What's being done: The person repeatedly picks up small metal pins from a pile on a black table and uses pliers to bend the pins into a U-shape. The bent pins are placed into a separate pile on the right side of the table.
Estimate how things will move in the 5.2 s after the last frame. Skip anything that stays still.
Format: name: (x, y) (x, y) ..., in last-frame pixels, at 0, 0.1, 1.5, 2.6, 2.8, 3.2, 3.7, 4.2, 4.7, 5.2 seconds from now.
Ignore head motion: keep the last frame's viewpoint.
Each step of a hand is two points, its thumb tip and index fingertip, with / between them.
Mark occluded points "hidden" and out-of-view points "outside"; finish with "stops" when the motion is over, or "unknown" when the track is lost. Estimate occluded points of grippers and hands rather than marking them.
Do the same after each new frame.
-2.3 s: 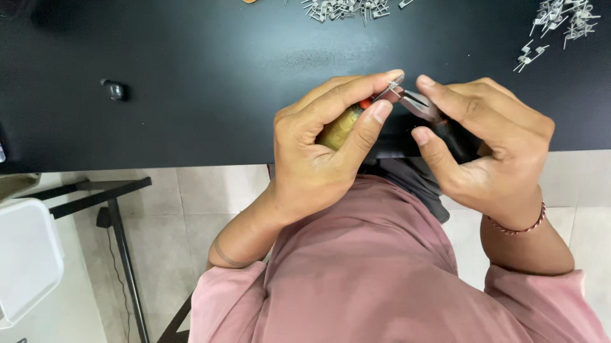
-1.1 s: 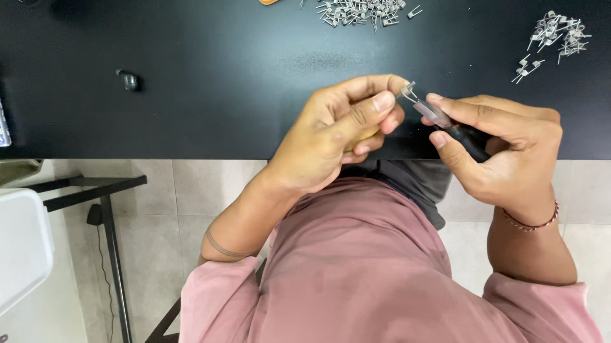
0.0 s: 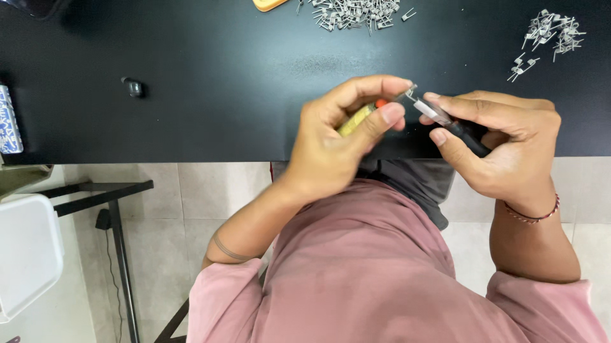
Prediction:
black-handled pliers: (452, 125) (455, 130) (461, 153) (467, 153) (467, 151) (466, 148) (466, 149) (450, 146) (460, 135) (454, 110)
yellow-handled rod tool with orange collar: (361, 117) (371, 146) (375, 151) (372, 150) (372, 150) (372, 149) (366, 163) (357, 140) stops
small coiled metal pin: (411, 92) (413, 105) (416, 123) (412, 139) (411, 139) (412, 136) (406, 125) (405, 128) (411, 115) (415, 115)
left hand: (394, 108)/(407, 89) (388, 117)/(411, 104) (398, 120)/(411, 110) (408, 143)/(402, 139) (408, 143)/(401, 137) (407, 140)/(402, 135) (394, 133)/(397, 121) (399, 128)/(404, 121) (400, 117)/(408, 114) (406, 117)/(411, 96)
right hand: (430, 124)/(432, 100) (432, 128)/(431, 103) (442, 149)/(454, 117) (444, 147)/(453, 120) (440, 142)/(453, 120) (440, 137)/(451, 119) (437, 151)/(443, 121) (424, 145)/(435, 117) (437, 138)/(439, 108) (418, 117)/(432, 106)

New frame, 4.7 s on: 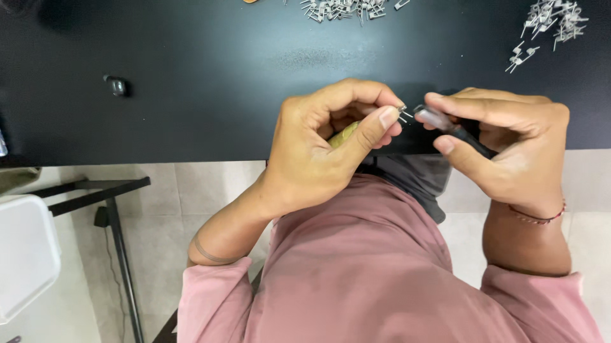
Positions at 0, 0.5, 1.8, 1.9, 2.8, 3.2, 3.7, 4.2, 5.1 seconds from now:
black-handled pliers: (455, 130) (448, 104) (431, 152) (431, 153) (429, 158) (434, 156) (466, 141) (559, 78) (545, 121)
yellow-handled rod tool with orange collar: (346, 134) (348, 135) (343, 124) (344, 123) (344, 120) (347, 118) (317, 87) (343, 89) hidden
left hand: (391, 114)/(400, 110) (398, 113)/(403, 90) (390, 116)/(397, 111) (388, 114)/(392, 109) (391, 113)/(399, 109) (391, 110)/(400, 106) (351, 53)/outside (361, 81)/(370, 38) (445, 141)/(458, 125)
right hand: (432, 133)/(434, 101) (411, 113)/(426, 100) (430, 131)/(436, 120) (429, 135)/(438, 121) (420, 142)/(438, 126) (421, 142)/(446, 124) (447, 134)/(480, 107) (547, 73)/(539, 80) (478, 123)/(494, 119)

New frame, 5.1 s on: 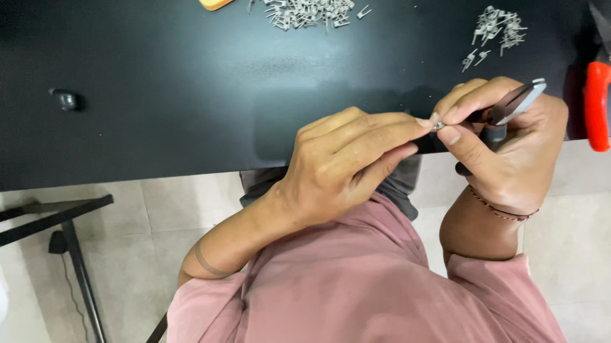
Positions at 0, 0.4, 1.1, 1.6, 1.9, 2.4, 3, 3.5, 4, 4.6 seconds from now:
black-handled pliers: (496, 120) (456, 117) (409, 118) (408, 111) (407, 109) (413, 110) (412, 109) (411, 114) (406, 116) (417, 133)
yellow-handled rod tool with orange collar: hidden hidden (322, 118) (334, 92) (332, 86) (337, 92) (342, 98) (318, 122) (323, 123) (330, 125)
small coiled metal pin: (437, 126) (407, 100) (369, 81) (362, 65) (362, 66) (370, 72) (371, 76) (368, 83) (365, 88) (365, 101)
left hand: (411, 142)/(423, 126) (389, 117)/(400, 90) (357, 99)/(362, 73) (344, 74)/(351, 62) (347, 81)/(354, 61) (353, 85)/(360, 69) (355, 92)/(361, 74) (346, 98)/(365, 71) (349, 94)/(366, 86) (351, 97)/(356, 88)
right hand: (440, 124)/(454, 120) (405, 122)/(438, 97) (384, 115)/(393, 82) (387, 113)/(392, 86) (388, 111)/(393, 83) (391, 112)/(394, 84) (388, 111)/(393, 83) (387, 113)/(391, 89) (383, 116)/(389, 94) (395, 133)/(407, 97)

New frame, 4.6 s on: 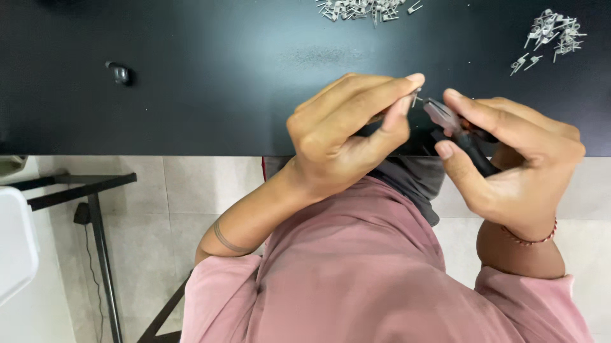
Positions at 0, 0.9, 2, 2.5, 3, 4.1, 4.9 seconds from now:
black-handled pliers: (461, 135) (467, 135) (453, 124) (453, 133) (446, 130) (449, 142) (456, 104)
yellow-handled rod tool with orange collar: (376, 119) (375, 128) (348, 124) (355, 116) (355, 126) hidden (364, 127)
small coiled metal pin: (416, 96) (416, 113) (397, 95) (398, 107) (400, 113) (403, 125) (415, 105)
left hand: (401, 92)/(410, 82) (410, 115)/(408, 103) (387, 102)/(388, 94) (386, 105)/(391, 100) (396, 110)/(400, 110) (398, 119)/(405, 115) (407, 103)/(410, 99)
right hand: (437, 134)/(454, 98) (439, 125)/(459, 100) (425, 125)/(438, 95) (426, 129)/(445, 102) (415, 129)/(424, 103) (427, 132)/(438, 111) (413, 106)/(433, 92)

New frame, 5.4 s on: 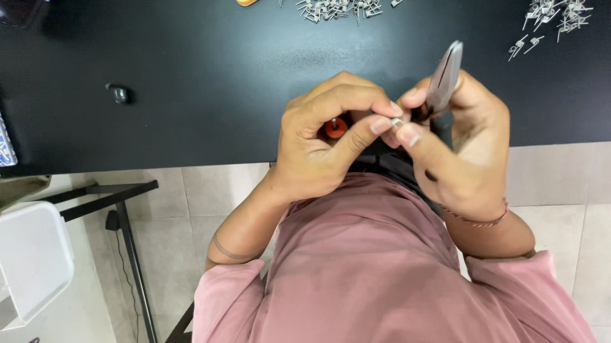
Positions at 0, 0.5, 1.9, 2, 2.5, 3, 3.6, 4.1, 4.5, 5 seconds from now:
black-handled pliers: (432, 112) (415, 147) (415, 151) (417, 151) (448, 145) (559, 76) (553, 49) (563, 46) (570, 46) (562, 82)
yellow-handled rod tool with orange collar: (334, 130) (321, 124) (331, 121) (330, 120) (324, 121) (323, 86) (338, 105) (341, 107) (342, 108) (409, 129)
small coiled metal pin: (396, 122) (382, 115) (395, 112) (394, 110) (386, 114) hidden hidden hidden hidden hidden
left hand: (388, 118)/(394, 113) (371, 111)/(376, 106) (377, 108)/(387, 104) (377, 106)/(387, 102) (376, 109)/(389, 107) (334, 74)/(334, 26) (374, 99)/(376, 60) (376, 103)/(378, 66) (377, 104)/(381, 68) (430, 128)/(449, 89)
right hand: (400, 128)/(412, 104) (400, 132)/(417, 119) (406, 135)/(425, 118) (402, 137)/(425, 116) (426, 136)/(465, 109) (537, 83)/(557, 59) (535, 44)/(523, 35) (536, 44)/(556, 59) (542, 37)/(540, 40) (488, 75)/(513, 62)

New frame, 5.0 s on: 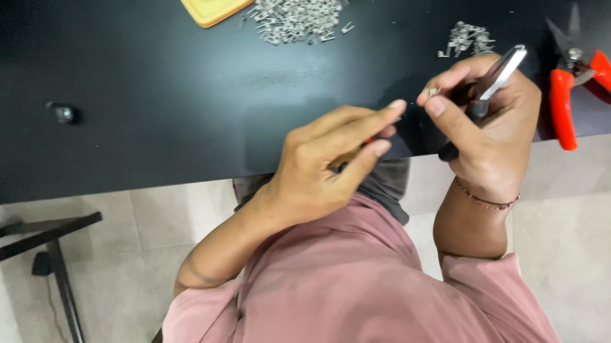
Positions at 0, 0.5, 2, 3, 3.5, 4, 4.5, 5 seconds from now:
black-handled pliers: (480, 101) (429, 117) (389, 121) (394, 121) (397, 124) (392, 128) (388, 135) (409, 149)
yellow-handled rod tool with orange collar: (366, 142) (334, 137) (304, 115) (332, 116) (329, 149) (325, 150) (322, 153) (318, 155)
small coiled metal pin: (433, 91) (377, 107) (342, 85) (356, 93) (354, 102) (350, 107) (348, 109) (356, 128)
left hand: (384, 141)/(396, 107) (366, 129)/(375, 98) (331, 101)/(333, 81) (343, 104)/(348, 94) (337, 119)/(354, 100) (340, 112)/(355, 102) (332, 106)/(341, 100) (345, 131)/(347, 122)
right hand: (425, 95)/(443, 85) (383, 105)/(390, 102) (371, 121)/(371, 98) (375, 123)/(376, 97) (376, 126)/(376, 104) (370, 130)/(371, 107) (370, 141)/(371, 112) (387, 141)/(399, 119)

